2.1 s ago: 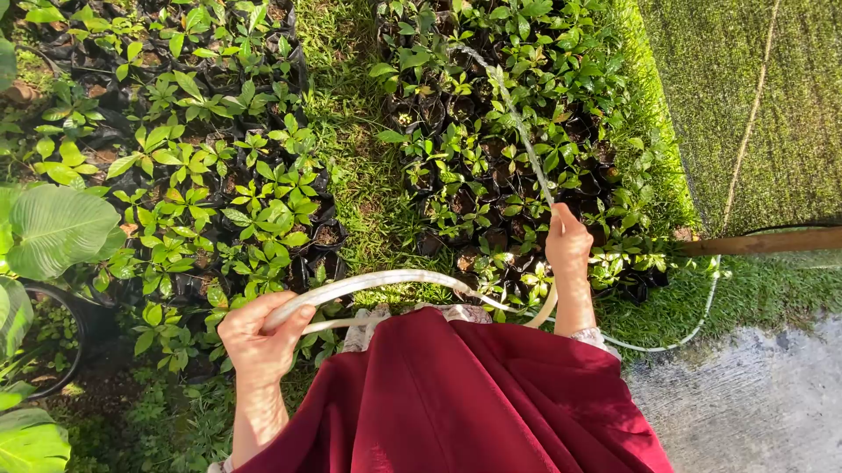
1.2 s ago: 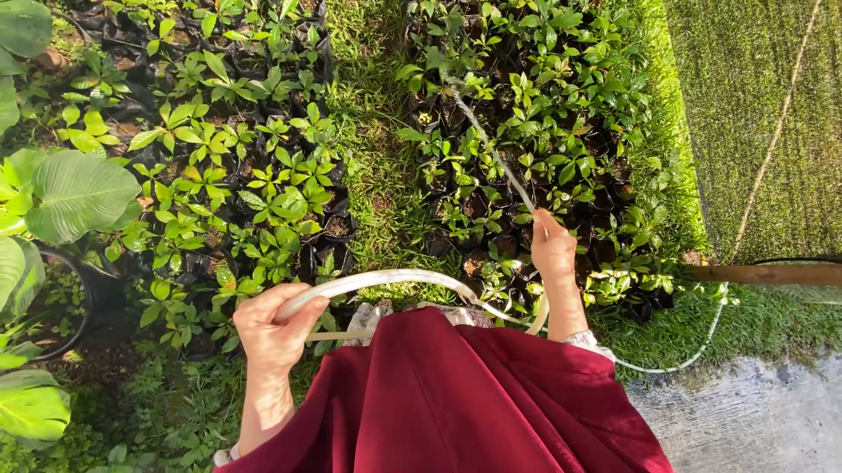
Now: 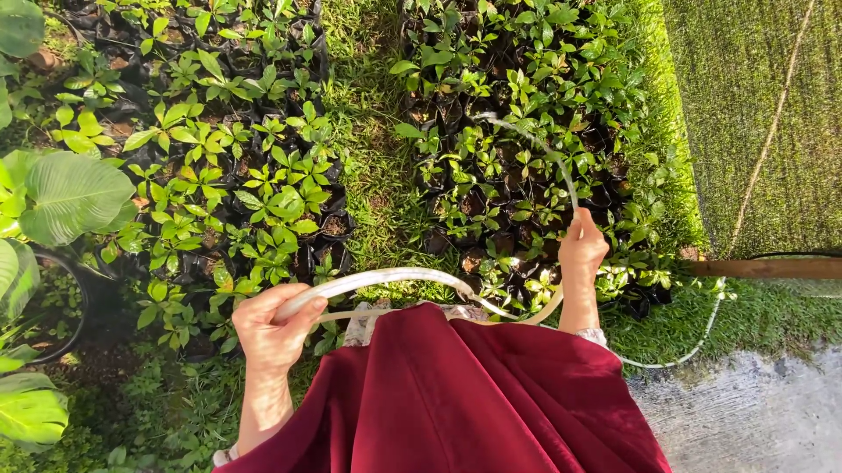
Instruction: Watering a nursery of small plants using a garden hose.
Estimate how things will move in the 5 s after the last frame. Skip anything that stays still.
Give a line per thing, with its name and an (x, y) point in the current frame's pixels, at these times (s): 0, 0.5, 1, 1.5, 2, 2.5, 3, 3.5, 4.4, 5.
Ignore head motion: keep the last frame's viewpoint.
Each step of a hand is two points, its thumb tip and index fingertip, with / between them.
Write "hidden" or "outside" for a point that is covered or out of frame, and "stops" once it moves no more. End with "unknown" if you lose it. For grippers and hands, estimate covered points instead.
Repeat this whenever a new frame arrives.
white garden hose: (401, 275) (406, 275) (407, 268) (418, 285) (422, 310) (393, 303) (371, 282) (374, 265) (339, 274) (332, 271)
left hand: (323, 299)/(310, 290) (319, 298)/(307, 288) (308, 289)/(296, 276) (326, 304)/(312, 294) (334, 347)/(316, 335) (329, 330)/(312, 324) (328, 304)/(319, 303) (343, 286)/(332, 285) (304, 310)/(294, 313) (297, 311)/(287, 313)
right hand: (577, 219)/(582, 208) (581, 223)/(583, 213) (599, 248)/(602, 238) (516, 221)/(514, 209) (474, 184)/(466, 171) (461, 166)/(453, 150) (385, 152)/(373, 136) (353, 127)/(341, 114) (275, 120)/(260, 112) (252, 124)/(236, 115)

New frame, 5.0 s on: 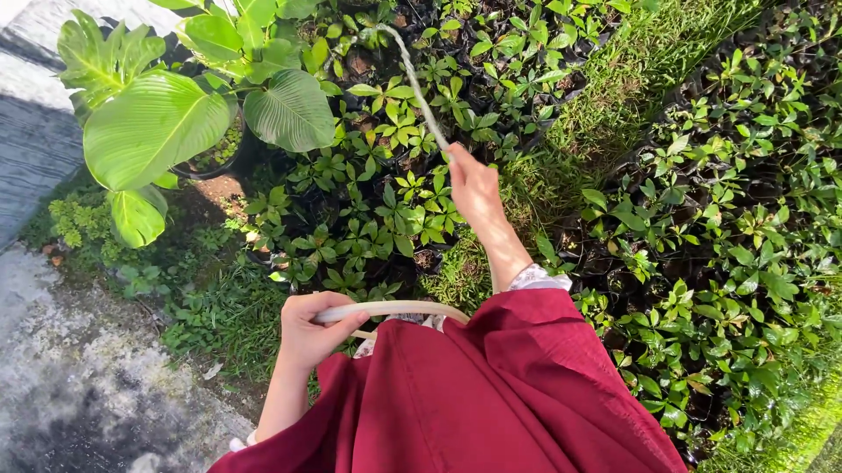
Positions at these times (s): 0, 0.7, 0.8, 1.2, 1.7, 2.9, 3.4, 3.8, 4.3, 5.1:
white garden hose: (408, 306) (401, 310) (401, 309) (406, 309) (407, 312) (397, 315) (394, 320) (391, 320) stops
left hand: (362, 312)/(355, 307) (355, 319)/(348, 313) (357, 318)/(349, 314) (361, 320)/(353, 313) (359, 320)/(352, 315) (349, 324)/(342, 318) (345, 328)/(338, 321) (341, 327)/(334, 322) (338, 323)/(330, 316) (334, 324)/(328, 318)
right hand: (453, 161)/(449, 147) (457, 146)/(453, 133) (459, 142)/(456, 130) (507, 114)/(505, 104) (515, 120)/(512, 109) (526, 112)/(528, 98) (539, 113)/(541, 100) (545, 120)/(545, 109) (520, 142)/(518, 132) (524, 177)/(525, 169)

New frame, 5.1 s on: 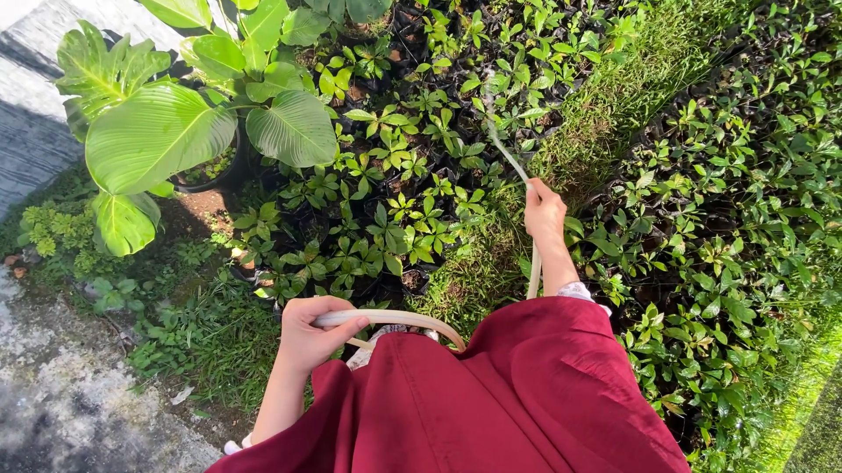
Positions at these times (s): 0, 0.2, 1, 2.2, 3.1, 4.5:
white garden hose: (408, 318) (408, 318) (413, 320) (416, 320) (422, 317) (425, 316)
left hand: (363, 320)/(356, 315) (364, 318)/(357, 313) (368, 319)/(362, 314) (369, 315)/(362, 310) (374, 310)/(368, 301) (375, 301)/(371, 291)
right hand: (534, 188)/(533, 181) (545, 182)/(546, 175) (507, 229)/(504, 221) (545, 236)/(546, 229) (580, 237)/(581, 231) (600, 248)/(601, 242)

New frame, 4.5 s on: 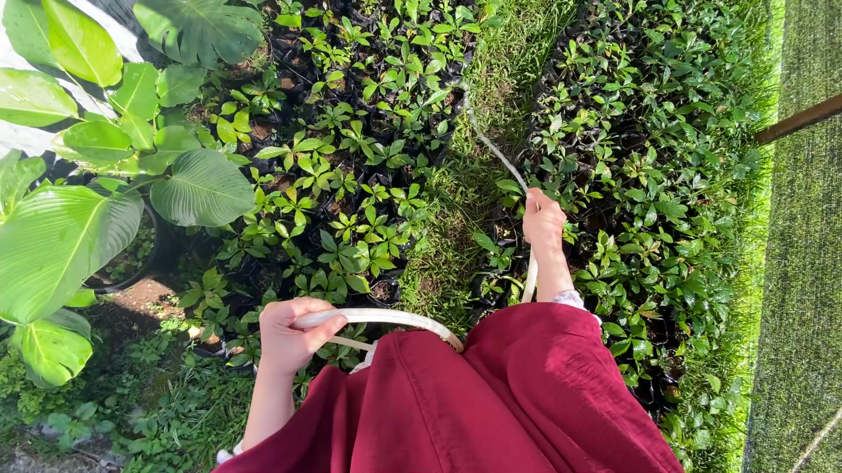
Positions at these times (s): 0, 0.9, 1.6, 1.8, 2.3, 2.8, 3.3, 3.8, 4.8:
right hand: (530, 197)/(530, 191) (540, 180)/(542, 169) (495, 174)/(493, 166) (515, 161)/(515, 150) (492, 183)/(490, 174) (505, 164)/(506, 154) (511, 161)/(513, 151) (509, 157)/(510, 144) (480, 159)/(481, 148)

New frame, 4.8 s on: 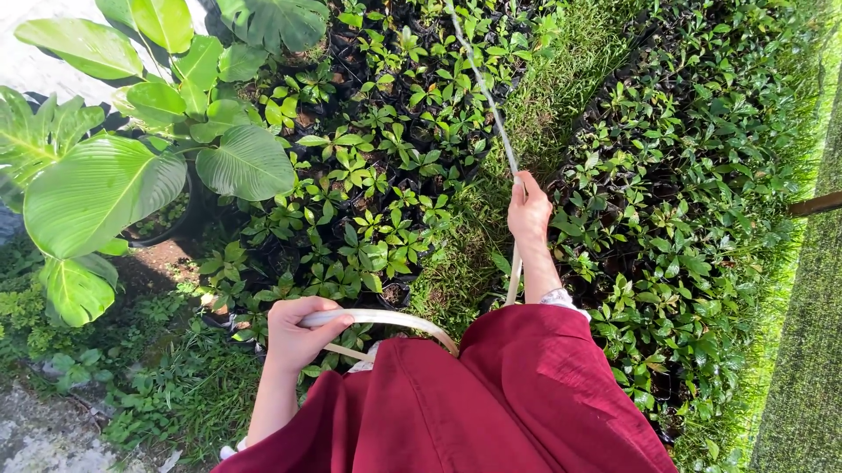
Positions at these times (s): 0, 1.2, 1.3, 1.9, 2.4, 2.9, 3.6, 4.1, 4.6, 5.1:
right hand: (518, 184)/(521, 174) (510, 168)/(512, 158) (508, 168)/(509, 157) (521, 159)/(521, 149) (523, 149)/(523, 140) (517, 148)/(516, 138) (500, 154)/(496, 147) (494, 153)/(494, 141) (531, 162)/(532, 152) (542, 173)/(541, 164)

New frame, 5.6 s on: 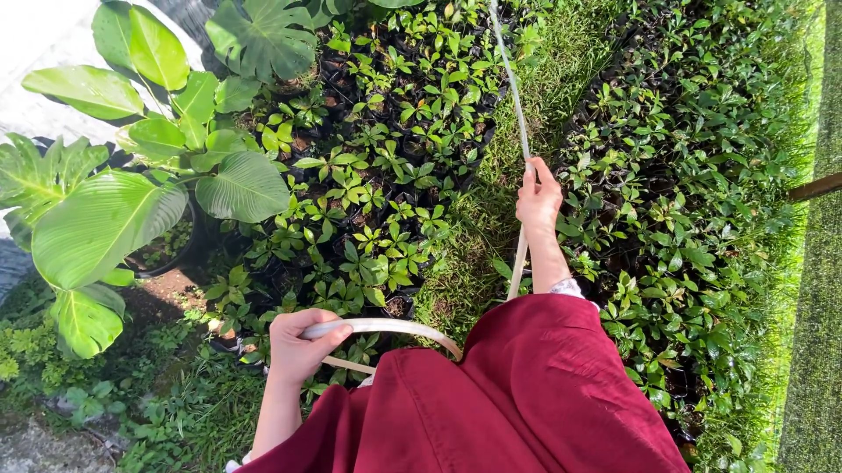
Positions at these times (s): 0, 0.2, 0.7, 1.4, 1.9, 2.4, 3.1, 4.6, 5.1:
white garden hose: (400, 326) (400, 326) (398, 325) (398, 326) (398, 326) (398, 329) (397, 331) (402, 344) (401, 346)
right hand: (526, 172)/(527, 161) (522, 171)/(523, 158) (528, 163)/(529, 150) (527, 160)/(529, 147) (535, 165)/(537, 153) (534, 176)/(533, 166) (542, 190)/(540, 184) (549, 255)/(550, 245) (554, 265)/(557, 253)

